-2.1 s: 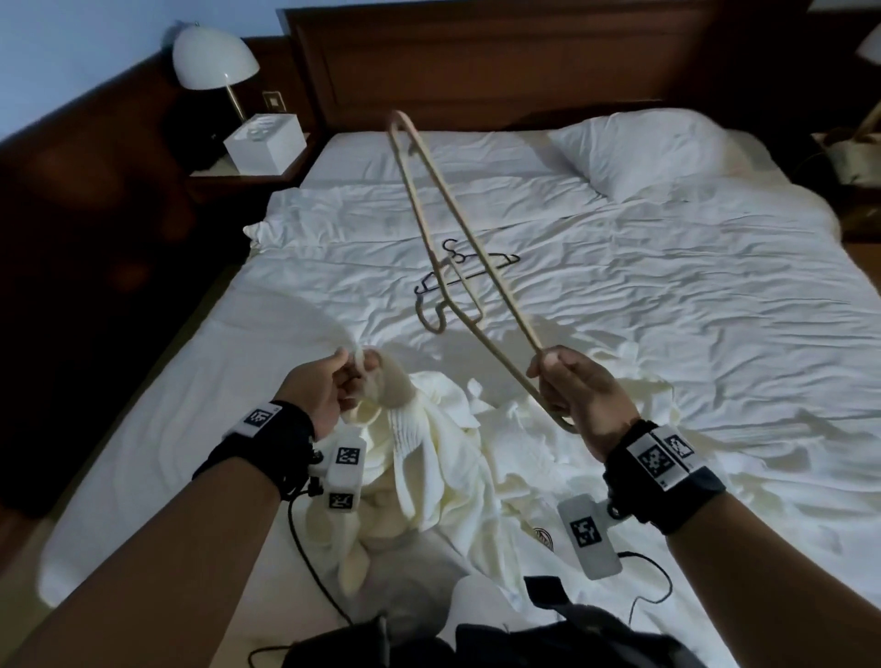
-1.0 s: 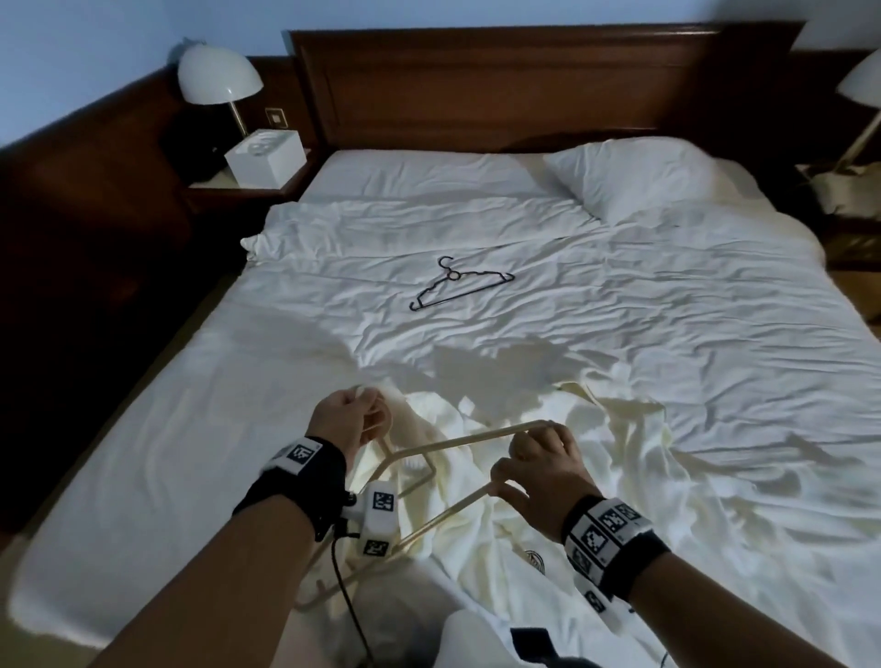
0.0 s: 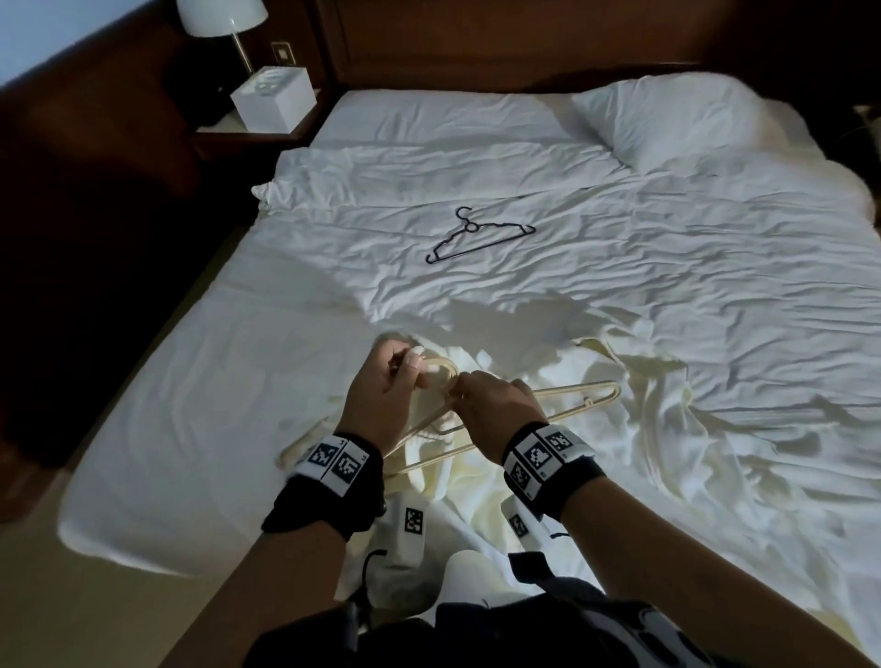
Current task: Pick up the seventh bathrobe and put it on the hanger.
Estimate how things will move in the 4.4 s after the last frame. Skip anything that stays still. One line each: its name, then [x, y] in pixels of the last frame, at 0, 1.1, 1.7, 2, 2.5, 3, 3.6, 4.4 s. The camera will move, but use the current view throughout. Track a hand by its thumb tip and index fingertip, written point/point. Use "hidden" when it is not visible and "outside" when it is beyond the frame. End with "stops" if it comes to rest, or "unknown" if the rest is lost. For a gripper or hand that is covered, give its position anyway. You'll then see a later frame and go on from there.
beige plastic hanger: [452, 420] [375, 432] [425, 421] [451, 420] [438, 403] [451, 408] [454, 375] [411, 412]
white bathrobe with red logo: [447, 482] [378, 469] [392, 475] [402, 469] [393, 464] [395, 466] [390, 438] [378, 462]
left hand: [416, 350]/[420, 354] [370, 373]/[386, 367] [415, 405]/[416, 371] [368, 411]/[387, 394] [358, 405]/[384, 398] [353, 424]/[358, 419] [367, 384]/[370, 349] [375, 395]/[355, 388]
right hand: [451, 394]/[450, 391] [373, 406]/[376, 409] [429, 413]/[424, 403] [457, 404]/[457, 405] [441, 396]/[429, 385] [456, 404]/[449, 395] [463, 369]/[459, 371] [441, 404]/[462, 392]

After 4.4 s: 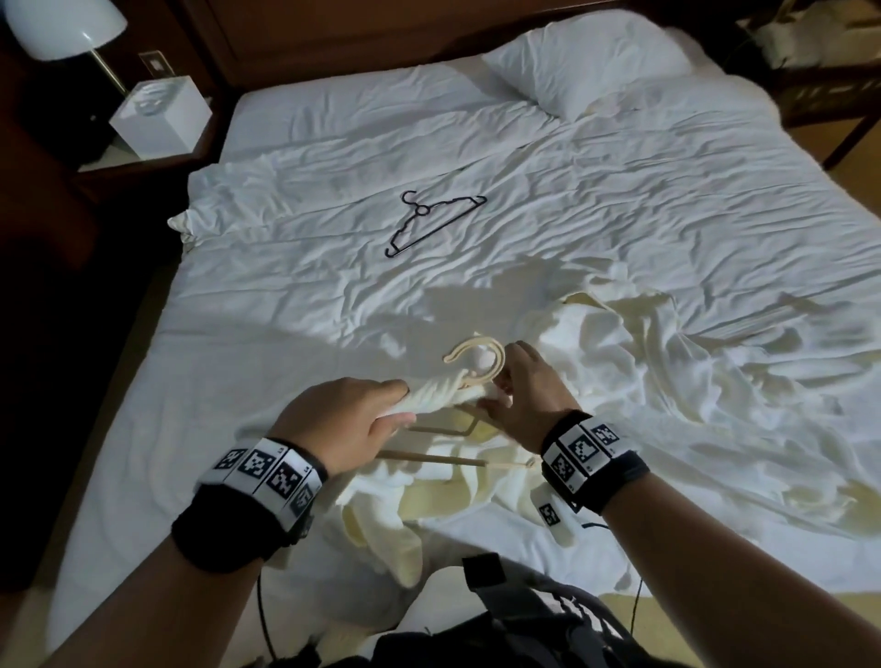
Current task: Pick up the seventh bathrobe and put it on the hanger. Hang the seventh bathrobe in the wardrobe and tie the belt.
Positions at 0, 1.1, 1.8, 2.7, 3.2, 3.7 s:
beige plastic hanger: [452, 419] [398, 345] [442, 471] hidden hidden hidden
white bathrobe with red logo: [434, 482] [481, 424] [524, 584] hidden hidden hidden
left hand: [412, 412]/[386, 410] [355, 368]/[337, 359] [433, 547]/[381, 536] unknown
right hand: [475, 400]/[496, 382] [600, 291]/[582, 291] [489, 455]/[515, 429] unknown

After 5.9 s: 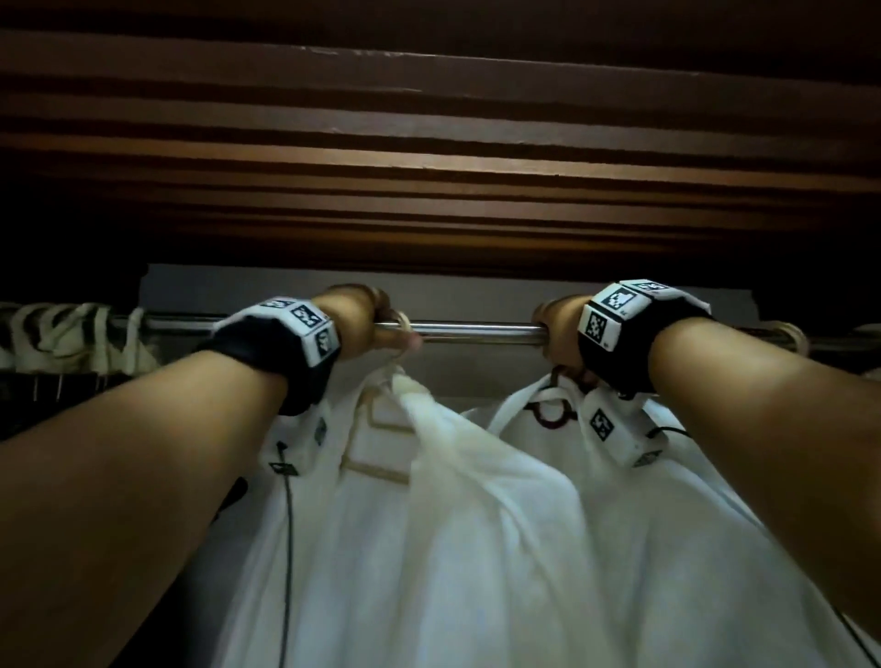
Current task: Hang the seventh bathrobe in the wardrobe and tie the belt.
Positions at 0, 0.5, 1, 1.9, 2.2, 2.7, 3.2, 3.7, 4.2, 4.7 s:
beige plastic hanger: [385, 410] [402, 419] [420, 407] stops
white bathrobe with red logo: [420, 537] [431, 569] [429, 573] [406, 578] [403, 584] [409, 628] [370, 643] [415, 605] [429, 602] [419, 609]
left hand: [419, 348]/[383, 338] [421, 360]/[403, 302] [374, 401]/[374, 412] [338, 399]/[337, 413] [310, 375]/[320, 387] [295, 498]/[265, 484] [252, 535]/[239, 527] [309, 423]/[308, 407] [358, 508]/[350, 504] [362, 441]/[326, 422]

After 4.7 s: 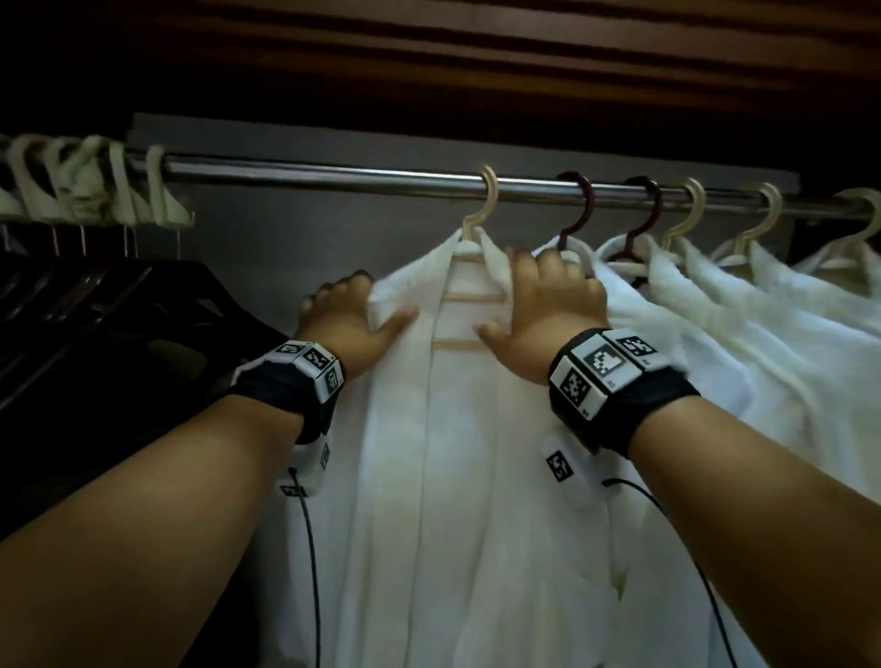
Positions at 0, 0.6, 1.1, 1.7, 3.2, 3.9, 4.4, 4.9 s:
white bathrobe with red logo: [461, 461] [455, 537] [466, 608] [466, 600] [475, 654] [421, 570] [415, 601] [425, 622]
left hand: [416, 307]/[370, 292] outside outside outside outside [375, 657]/[364, 653] outside/[333, 644] outside
right hand: [477, 320]/[514, 251] outside outside outside outside outside outside outside

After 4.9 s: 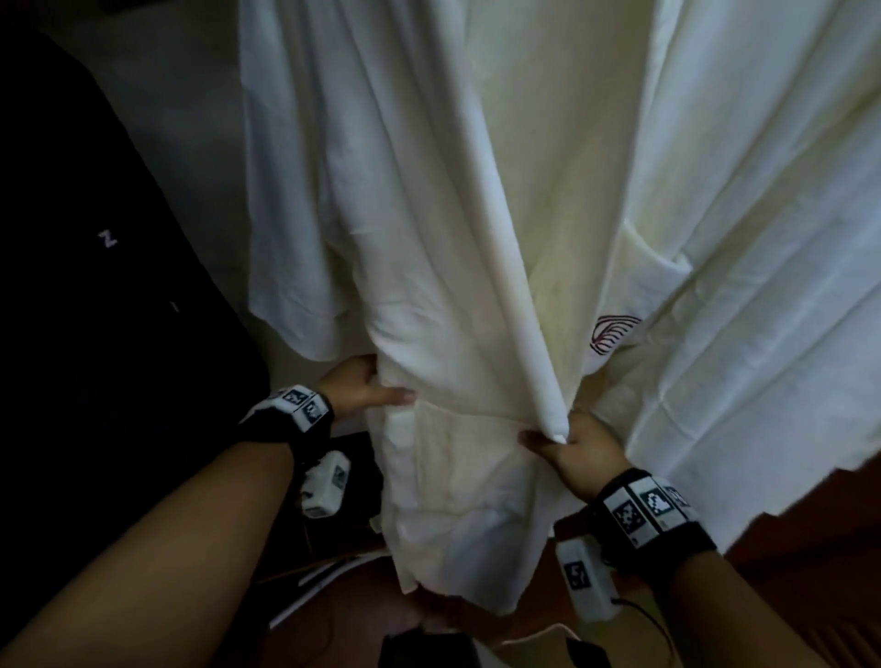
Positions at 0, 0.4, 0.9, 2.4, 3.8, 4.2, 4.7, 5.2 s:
white bathrobe with red logo: [475, 296] [485, 295] [514, 311] [501, 503] [467, 428] [357, 561] [445, 415] [455, 433]
left hand: [418, 395]/[405, 373] [327, 364]/[306, 371] [300, 431]/[269, 414] [332, 657]/outside [348, 633]/[333, 636] [299, 656]/[285, 659] outside outside
right hand: [523, 431]/[530, 419] [537, 439]/[545, 430] [583, 450]/[590, 435] outside outside/[457, 647] [435, 464]/[403, 278] outside outside/[440, 624]

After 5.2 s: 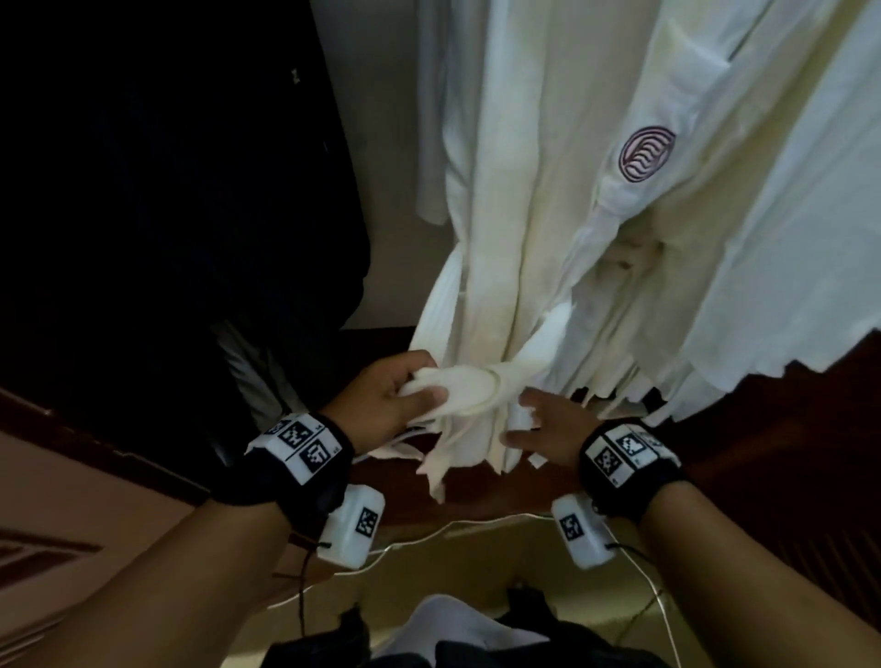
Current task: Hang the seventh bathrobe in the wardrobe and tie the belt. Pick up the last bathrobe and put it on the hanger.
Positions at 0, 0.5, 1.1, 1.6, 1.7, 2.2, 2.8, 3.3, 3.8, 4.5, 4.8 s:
white bathrobe with red logo: [544, 207] [565, 132] outside outside outside outside outside hidden hidden hidden hidden
left hand: [443, 392]/[431, 394] [352, 197]/[335, 178] outside outside outside outside outside unknown
right hand: [496, 432]/[505, 397] [702, 235]/[690, 270] outside outside outside outside unknown

